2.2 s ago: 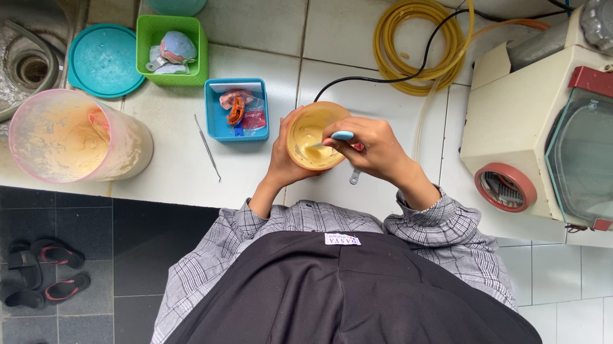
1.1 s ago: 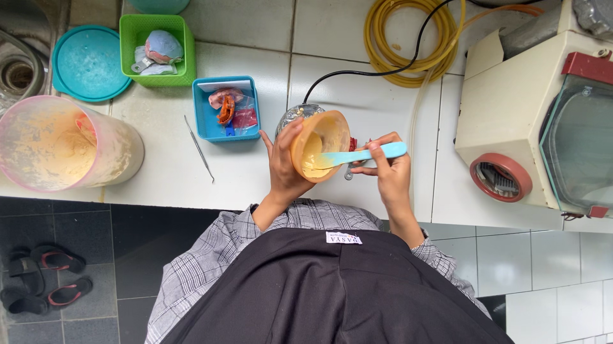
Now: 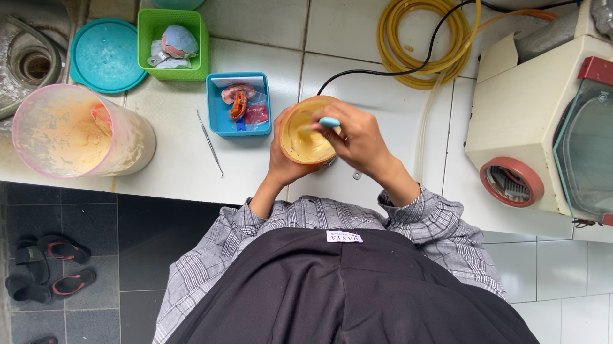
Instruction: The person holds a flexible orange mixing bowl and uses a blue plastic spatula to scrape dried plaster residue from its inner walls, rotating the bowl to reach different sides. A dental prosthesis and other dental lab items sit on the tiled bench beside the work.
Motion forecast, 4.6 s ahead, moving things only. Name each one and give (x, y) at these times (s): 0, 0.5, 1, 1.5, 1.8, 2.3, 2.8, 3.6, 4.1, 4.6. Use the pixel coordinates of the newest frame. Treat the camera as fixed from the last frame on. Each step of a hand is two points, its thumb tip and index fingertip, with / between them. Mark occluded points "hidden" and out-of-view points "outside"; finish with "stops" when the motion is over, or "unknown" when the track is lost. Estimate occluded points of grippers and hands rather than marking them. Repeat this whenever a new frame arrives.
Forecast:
orange mixing bowl: (313, 131) (314, 131) (318, 132) (320, 132) (324, 140) (324, 136) (316, 130) stops
light blue plastic spatula: (320, 124) (322, 132) (327, 137) (330, 126) (357, 111) (347, 150) (341, 137) (327, 133) (330, 118) (301, 89)
left hand: (326, 161)/(292, 108) (326, 161)/(292, 109) (329, 162)/(292, 109) (313, 165)/(316, 104) (318, 173)/(319, 112) (328, 164)/(302, 112) (325, 160)/(301, 105) (318, 169)/(294, 102) (317, 163)/(296, 95) (298, 153)/(321, 109)
right hand: (316, 129)/(320, 120) (317, 130)/(320, 126) (318, 134)/(320, 131) (332, 134)/(322, 125) (364, 106)/(364, 102) (347, 158)/(351, 151) (330, 137)/(332, 131) (316, 135)/(319, 127) (321, 125)/(324, 117) (306, 93)/(291, 93)

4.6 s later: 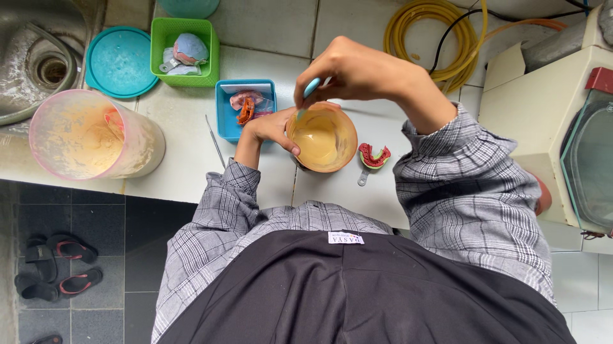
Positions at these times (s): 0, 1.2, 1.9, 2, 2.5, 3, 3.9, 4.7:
orange mixing bowl: (323, 139) (321, 139) (311, 124) (311, 121) (311, 129) (310, 132) (333, 136) (330, 137)
light blue plastic spatula: (307, 97) (353, 146) (333, 144) (339, 133) (335, 148) (341, 156) (355, 154) (350, 154)
left hand: (303, 158)/(327, 115) (338, 162)/(296, 119) (329, 150)/(311, 116) (331, 147)/(312, 116) (256, 132)/(304, 114) (282, 121)/(308, 109) (288, 134)/(340, 133) (292, 134)/(338, 132)
right hand: (312, 100)/(298, 100) (365, 139)/(361, 139) (331, 145)/(329, 140) (335, 139)/(332, 134) (339, 163)/(339, 153) (338, 158)/(338, 152) (349, 155)/(350, 150) (347, 154)/(345, 150)

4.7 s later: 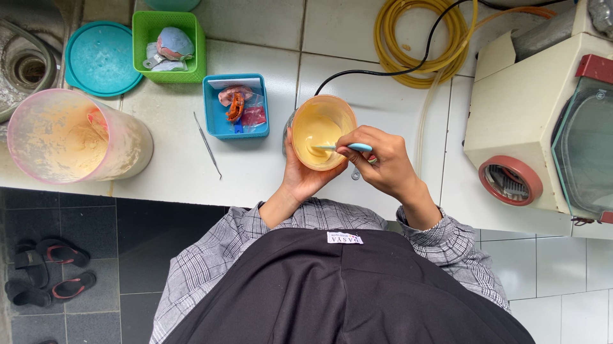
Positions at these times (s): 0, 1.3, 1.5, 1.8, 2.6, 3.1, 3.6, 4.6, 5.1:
light blue plastic spatula: (343, 148) (344, 112) (342, 112) (339, 113) (364, 109) (358, 122) (351, 124) stops
left hand: (284, 130)/(330, 127) (284, 128)/(333, 125) (285, 128)/(334, 125) (287, 127)/(334, 122) (287, 127)/(334, 120) (264, 138)/(279, 137) (287, 120)/(304, 96) stops
right hand: (340, 148)/(338, 144) (341, 112)/(343, 104) (337, 111)/(339, 105) (334, 113)/(337, 106) (363, 92)/(383, 84) (375, 109)/(373, 105) (365, 112)/(352, 104) (362, 112)/(341, 94) (362, 111)/(341, 94)

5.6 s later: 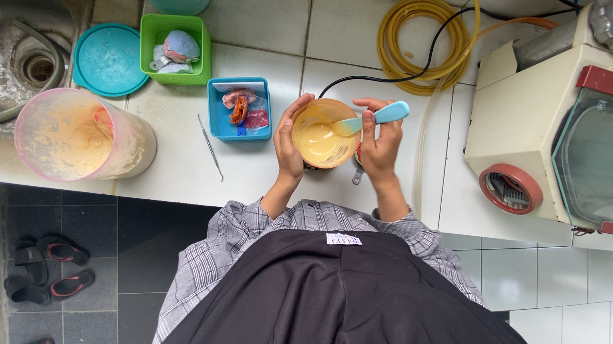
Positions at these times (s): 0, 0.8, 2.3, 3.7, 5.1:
light blue plastic spatula: (369, 118) (339, 149) (330, 94) (348, 94) (336, 138)
left hand: (289, 119)/(307, 98) (296, 122)/(309, 94) (300, 113)/(323, 94) (297, 118)/(317, 100) (288, 125)/(301, 99)
right hand: (365, 109)/(358, 101) (333, 155)/(331, 145) (324, 99)/(336, 89) (339, 95)/(348, 88) (330, 137)/(330, 133)

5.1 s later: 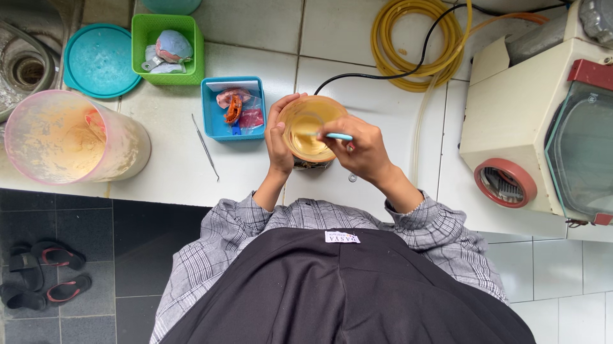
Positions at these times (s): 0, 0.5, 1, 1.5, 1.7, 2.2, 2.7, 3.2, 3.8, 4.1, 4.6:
light blue plastic spatula: (331, 136) (328, 121) (336, 111) (329, 125) (333, 96) (348, 126) (338, 115) (341, 115) (368, 112) (364, 125) (354, 116)
left hand: (284, 124)/(296, 97) (282, 122)/(294, 95) (284, 118)/(295, 93) (318, 171)/(293, 91) (321, 161)/(299, 95) (329, 159)/(296, 103) (327, 157)/(296, 103) (327, 159)/(295, 103) (326, 166)/(306, 105) (318, 165)/(312, 104) (332, 163)/(320, 105)
right hand: (326, 135)/(325, 131) (319, 122)/(326, 117) (326, 108)/(334, 102) (330, 133)/(319, 127) (333, 106)/(323, 96) (341, 129)/(345, 121) (334, 120)/(333, 112) (340, 122)/(337, 115) (370, 116)/(365, 109) (366, 129)/(363, 121) (368, 121)/(361, 114)

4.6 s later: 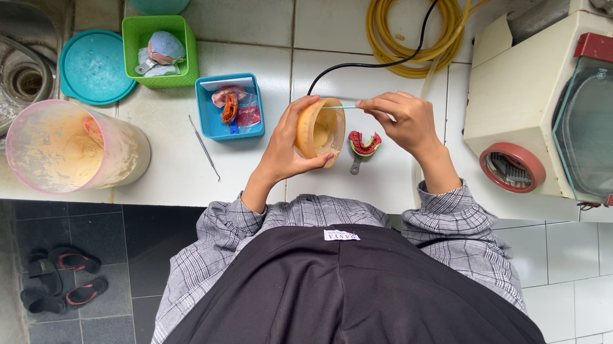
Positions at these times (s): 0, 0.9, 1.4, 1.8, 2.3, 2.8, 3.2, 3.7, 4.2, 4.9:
orange mixing bowl: (320, 132) (309, 127) (310, 126) (312, 126) (308, 129) (310, 128) (311, 128) (310, 127) (309, 122) (305, 121)
light blue plastic spatula: (352, 107) (347, 127) (342, 109) (338, 116) (329, 157) (334, 128) (332, 139) (329, 149) (332, 98) (328, 129)
left hand: (332, 156)/(317, 98) (306, 124)/(311, 98) (301, 121)/(313, 97) (308, 118)/(318, 96) (294, 131)/(306, 104) (298, 125)/(312, 101) (298, 124)/(313, 100) (300, 122)/(311, 94) (298, 108)/(313, 88) (267, 108)/(290, 85)
right hand: (368, 111)/(360, 104) (357, 133)/(346, 120) (362, 120)/(344, 104) (358, 125)/(333, 117) (340, 161)/(329, 154) (361, 142)/(339, 125) (357, 150)/(338, 138) (356, 161)/(332, 145) (359, 104)/(338, 93) (355, 143)/(335, 130)

